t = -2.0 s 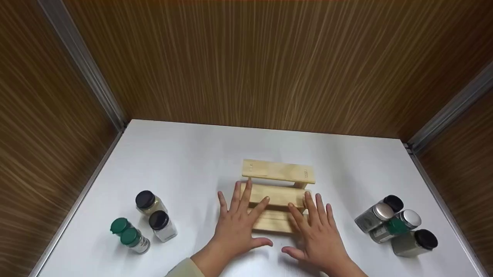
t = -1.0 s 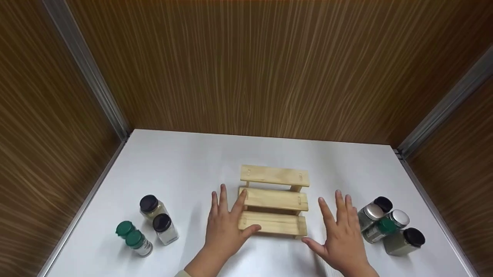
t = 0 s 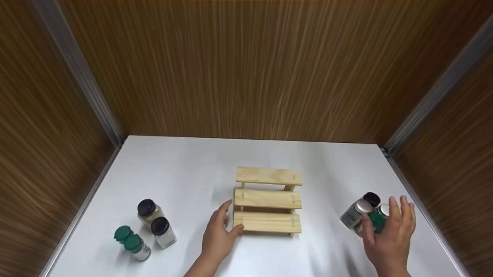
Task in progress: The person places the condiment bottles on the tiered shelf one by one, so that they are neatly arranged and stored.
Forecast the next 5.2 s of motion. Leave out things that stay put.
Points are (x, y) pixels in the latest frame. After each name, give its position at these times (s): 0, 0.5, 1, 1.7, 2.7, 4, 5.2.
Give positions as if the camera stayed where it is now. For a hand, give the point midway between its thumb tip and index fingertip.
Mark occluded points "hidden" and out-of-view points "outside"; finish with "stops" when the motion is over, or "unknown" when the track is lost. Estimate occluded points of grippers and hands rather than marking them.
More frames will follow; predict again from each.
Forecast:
black-lidded jar of olive-brown spice: (392, 233) (392, 233) (392, 233) (394, 235) (393, 237) (385, 220) (329, 195)
right hand: (382, 205) (408, 215) (410, 222) (402, 227) (399, 231) (391, 215) (336, 190)

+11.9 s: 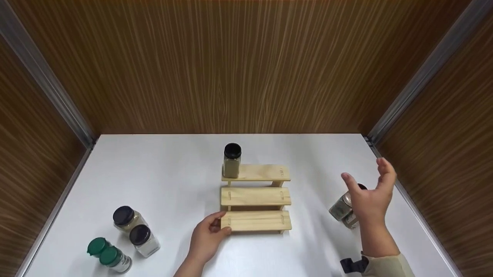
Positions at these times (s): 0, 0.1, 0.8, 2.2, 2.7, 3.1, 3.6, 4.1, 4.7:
silver-lidded jar of green herbs: hidden hidden (370, 203) (370, 206) (371, 205) (371, 204) (372, 207) (374, 207) (380, 207)

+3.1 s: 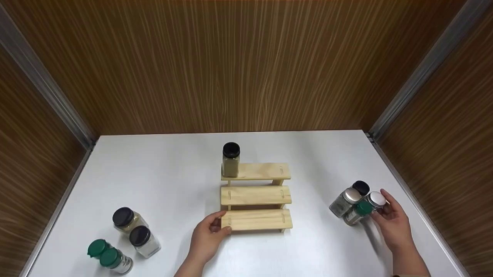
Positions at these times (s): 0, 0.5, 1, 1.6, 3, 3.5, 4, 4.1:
silver-lidded jar of green herbs: (372, 202) (374, 204) (376, 205) (382, 204) (380, 189) (365, 182) (344, 176) (340, 175)
right hand: (377, 198) (378, 200) (379, 201) (386, 200) (389, 181) (375, 173) (353, 168) (350, 167)

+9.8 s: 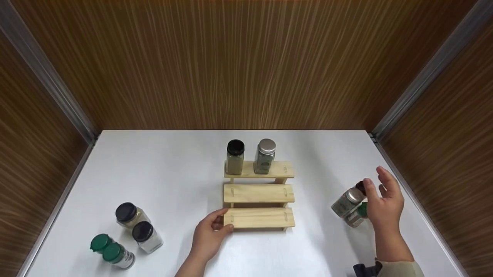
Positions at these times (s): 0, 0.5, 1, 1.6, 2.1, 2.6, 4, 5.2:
small black-capped spice bottle: (360, 188) (360, 188) (362, 189) (365, 192) (372, 200) (373, 201) (372, 201) (388, 202)
right hand: (376, 172) (379, 173) (377, 173) (378, 176) (388, 189) (383, 196) (374, 197) (397, 194)

